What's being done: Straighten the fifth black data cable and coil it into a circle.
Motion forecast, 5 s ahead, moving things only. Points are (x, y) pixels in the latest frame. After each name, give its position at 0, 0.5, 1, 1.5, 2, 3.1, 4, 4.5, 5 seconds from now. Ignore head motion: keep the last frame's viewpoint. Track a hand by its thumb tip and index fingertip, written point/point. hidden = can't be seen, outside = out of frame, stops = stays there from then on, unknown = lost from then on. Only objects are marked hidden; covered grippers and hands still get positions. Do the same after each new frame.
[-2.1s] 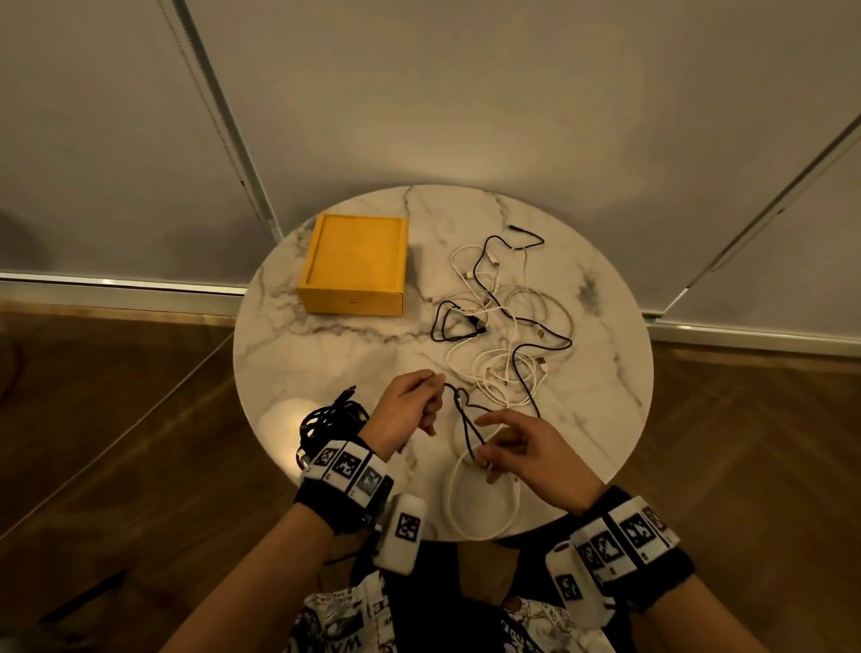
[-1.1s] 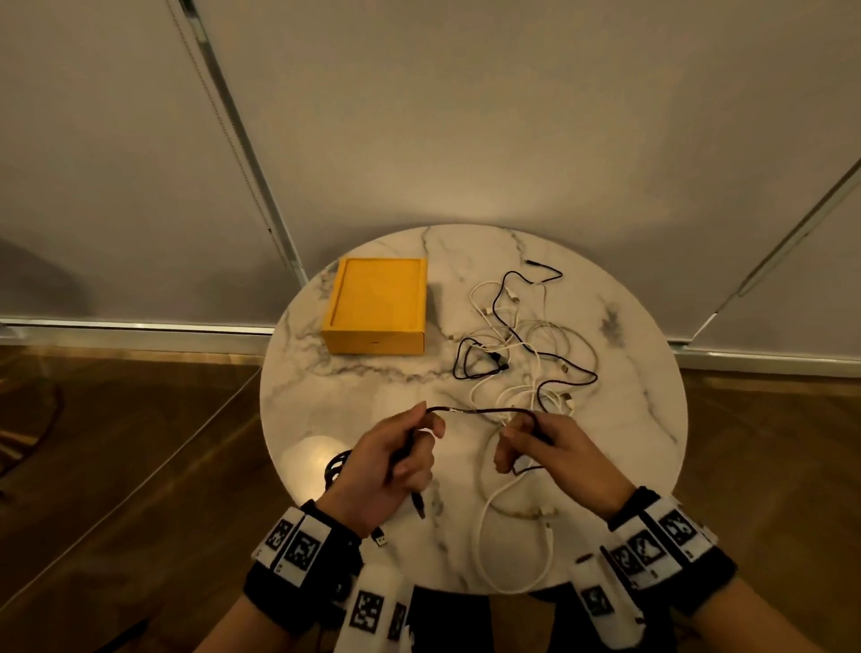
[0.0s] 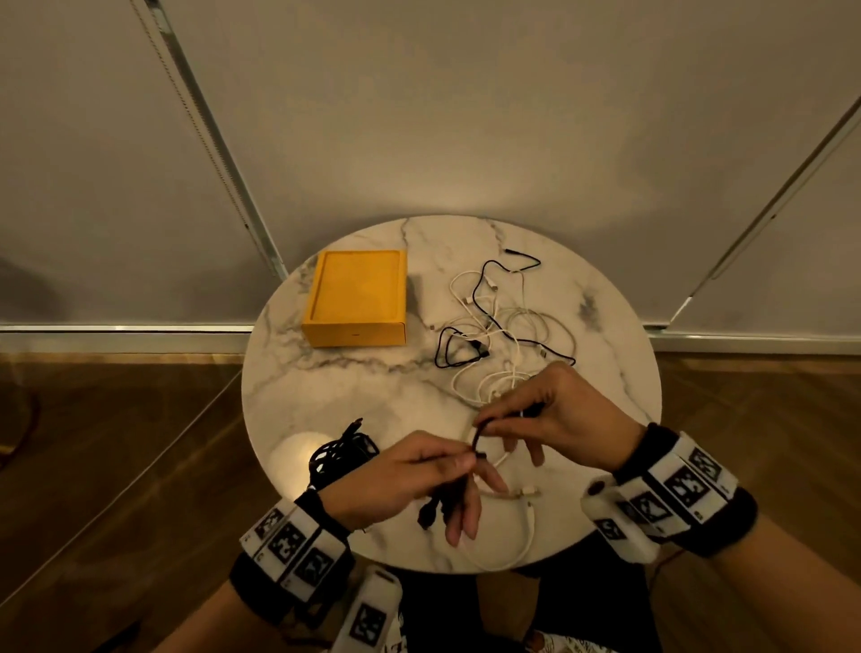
long black data cable: (498, 411) (460, 380) (469, 390) (461, 409) (444, 392) (450, 377) (449, 358) (448, 312) (436, 339)
left hand: (477, 454)/(503, 485) (401, 336)/(437, 318) (450, 395)/(458, 407) (449, 407)/(462, 436) (431, 362)/(458, 340) (449, 360)/(468, 393) (440, 328)/(474, 385) (430, 272)/(472, 256) (442, 337)/(459, 332)
right hand: (485, 423)/(474, 419) (450, 409)/(439, 425) (466, 406)/(460, 405) (491, 400)/(476, 385) (451, 458)/(440, 461) (462, 350)/(453, 345) (500, 301)/(473, 309) (421, 389)/(430, 406) (448, 401)/(421, 396)

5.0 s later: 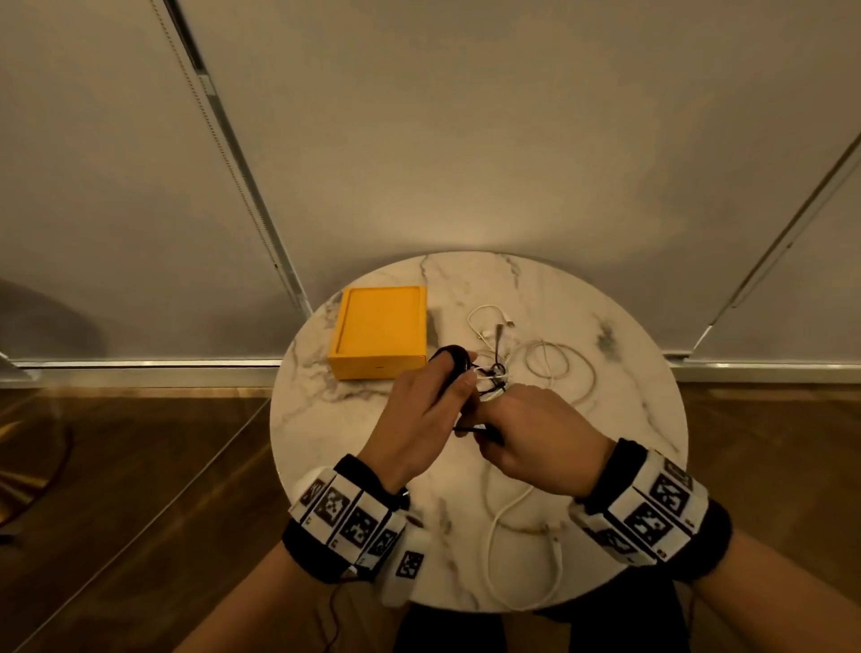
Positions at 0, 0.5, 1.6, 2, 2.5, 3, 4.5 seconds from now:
long black data cable: (460, 370) (478, 378) (461, 344) (464, 290) (452, 264) (483, 342) (510, 361)
left hand: (466, 368)/(481, 363) (473, 371)/(495, 412) (470, 345)/(478, 374) (460, 253)/(515, 263) (460, 277)/(455, 295) (479, 317)/(520, 339) (527, 374)/(529, 372)
right hand: (473, 429)/(446, 425) (481, 368)/(471, 350) (477, 325)/(462, 323) (481, 309)/(478, 330) (519, 289)/(512, 304) (541, 338)/(530, 349) (474, 428)/(477, 461)

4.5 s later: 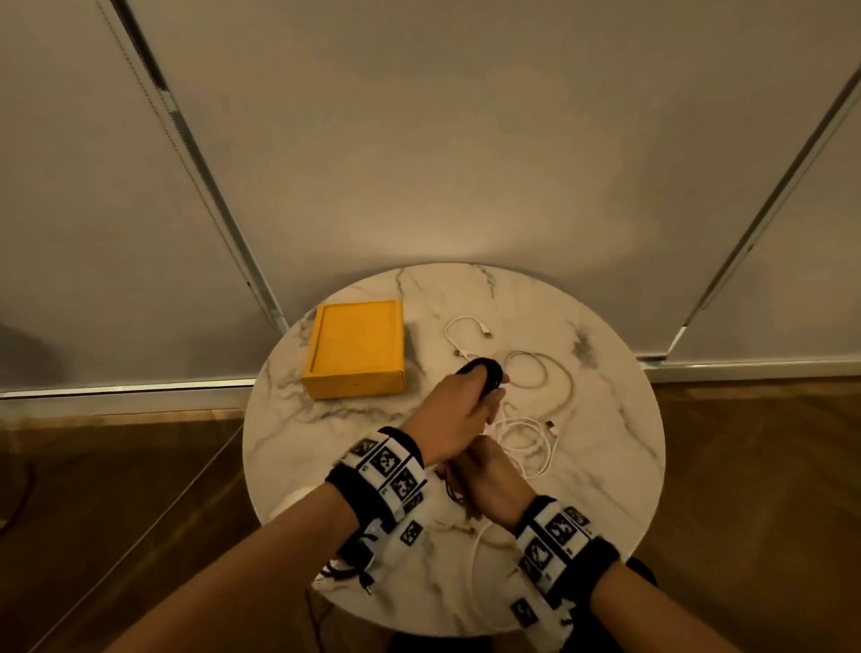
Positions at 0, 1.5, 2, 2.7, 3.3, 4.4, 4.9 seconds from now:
long black data cable: (483, 376) (465, 471) (463, 471) (464, 492) (479, 502) (443, 502) (419, 509)
left hand: (499, 388)/(502, 385) (458, 472)/(457, 458) (465, 479)/(466, 461) (428, 479)/(430, 473) (423, 474)/(444, 483) (428, 507)/(430, 518) (420, 497)/(419, 489)
right hand: (449, 446)/(454, 480) (471, 463)/(466, 444) (472, 454)/(471, 438) (473, 475)/(469, 473) (487, 485)/(476, 480) (444, 504)/(447, 490) (445, 491)/(428, 511)

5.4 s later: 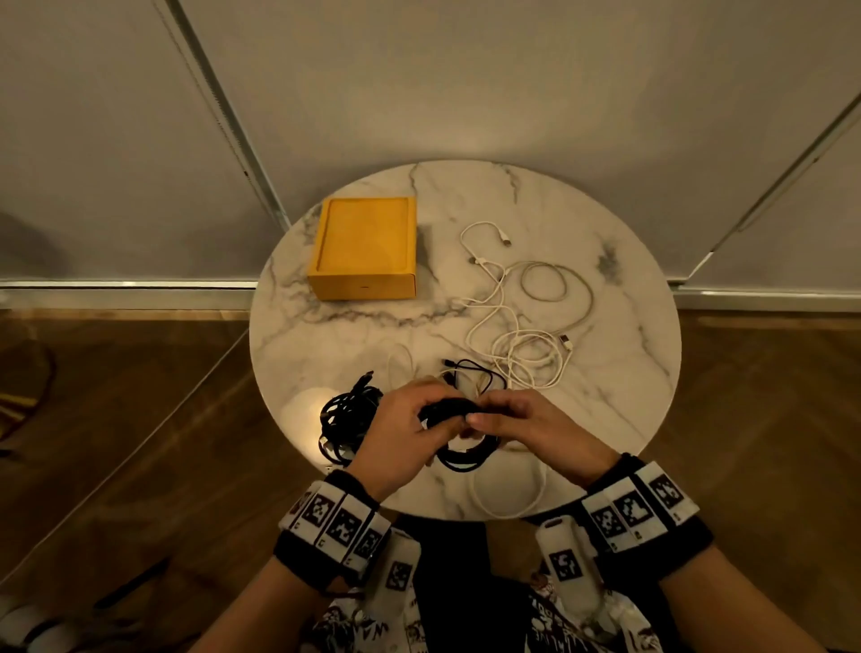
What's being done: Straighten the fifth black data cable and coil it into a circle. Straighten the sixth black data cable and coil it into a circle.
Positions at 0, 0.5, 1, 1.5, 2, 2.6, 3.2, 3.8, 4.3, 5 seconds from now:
long black data cable: (461, 434) (456, 442) (460, 419) (375, 393) (312, 385) (323, 388) stops
short black data cable: (474, 374) (474, 374) (474, 374) (474, 374) (474, 374) (474, 374) (496, 383) (592, 300) (563, 326) (540, 237)
thin white data cable: hidden hidden hidden (440, 399) (440, 399) (440, 399) (440, 399) (516, 326) (474, 335) (474, 335)
left hand: (467, 415)/(473, 404) (463, 426)/(476, 397) (460, 412)/(467, 380) (355, 374)/(366, 363) (298, 389)/(297, 390) (299, 376)/(309, 356) (419, 373)/(420, 382) (502, 280)/(511, 278) (531, 308)/(530, 276) (506, 192)/(573, 189)
right hand: (467, 414)/(462, 419) (470, 432)/(454, 427) (473, 390)/(495, 409) (459, 376)/(442, 393) (463, 412)/(456, 434) (498, 419)/(485, 408) (505, 403)/(505, 393) (586, 310)/(588, 315) (572, 300)/(573, 308) (515, 252)/(513, 253)

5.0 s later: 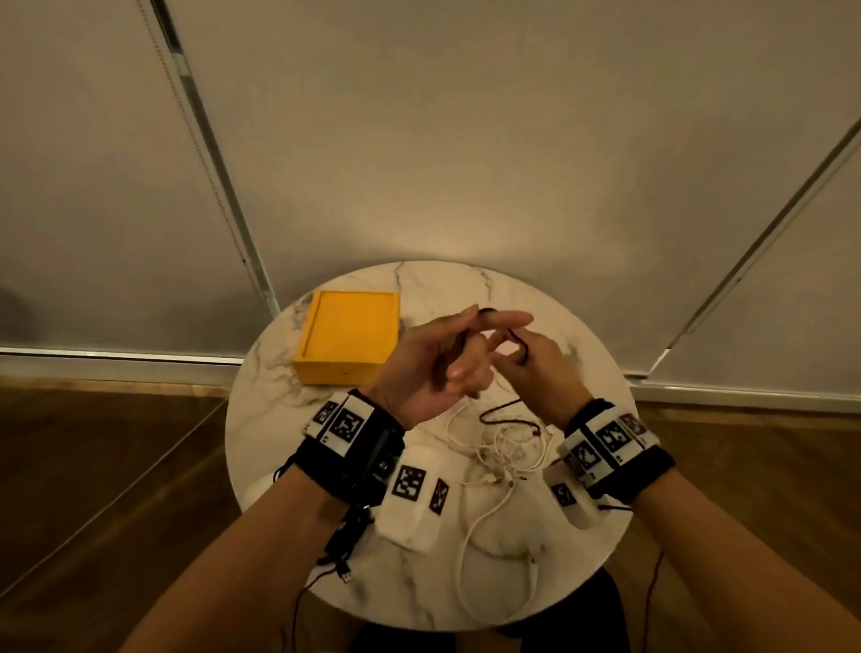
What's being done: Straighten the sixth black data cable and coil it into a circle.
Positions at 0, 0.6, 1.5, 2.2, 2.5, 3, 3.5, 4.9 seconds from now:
short black data cable: (504, 353) (411, 470) (454, 551) (432, 497) (428, 536) (426, 532) (451, 520) (401, 494)
left hand: (477, 314)/(530, 317) (370, 364)/(388, 341) (437, 542)/(443, 589) (431, 479)/(445, 481) (423, 528)/(417, 556) (423, 513)/(383, 556) (443, 468)/(441, 509) (396, 441)/(408, 428)
right hand: (486, 356)/(485, 357) (419, 500)/(419, 536) (455, 512)/(451, 513) (423, 575)/(412, 565) (434, 546)/(418, 552) (434, 521)/(413, 514) (446, 492)/(443, 517) (421, 471)/(402, 464)

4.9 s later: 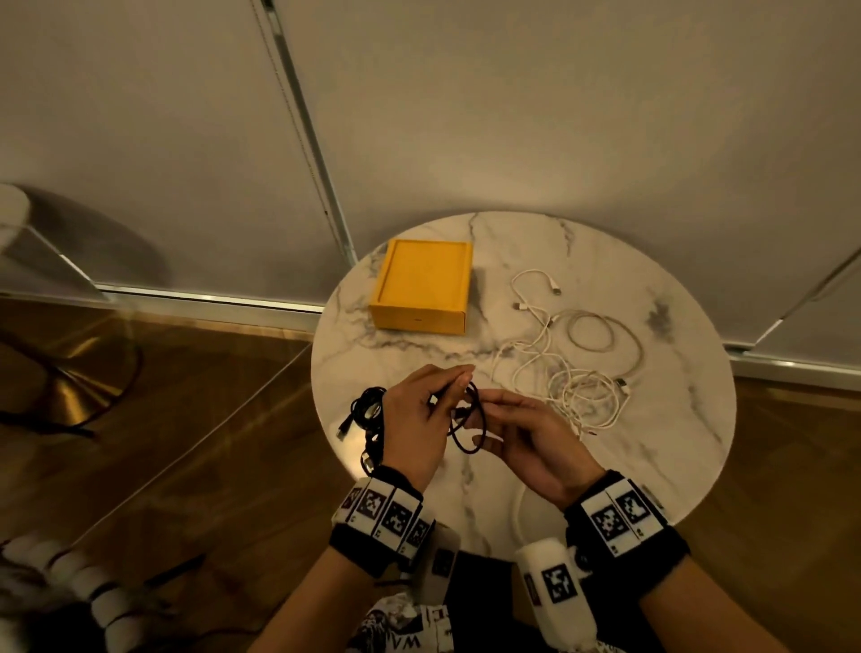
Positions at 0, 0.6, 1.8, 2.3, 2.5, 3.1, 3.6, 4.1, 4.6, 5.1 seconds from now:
short black data cable: (465, 417) (459, 428) (460, 447) (452, 449) (452, 457) (476, 454) (465, 442) (459, 449) (455, 456) (467, 458)
left hand: (463, 376)/(475, 365) (455, 405)/(461, 388) (447, 452)/(450, 448) (444, 440)/(435, 446) (439, 441)/(441, 426) (465, 439)/(458, 457) (442, 431)/(451, 415) (451, 431)/(450, 432) (447, 437)/(443, 437) (450, 454)/(452, 437)
right hand: (485, 405)/(468, 397) (464, 424)/(467, 440) (469, 427)/(458, 443) (461, 434)/(448, 444) (458, 442)/(442, 447) (474, 438)/(465, 456) (470, 432)/(456, 442) (461, 431)/(446, 443) (458, 446)/(440, 443) (469, 461)/(462, 462)

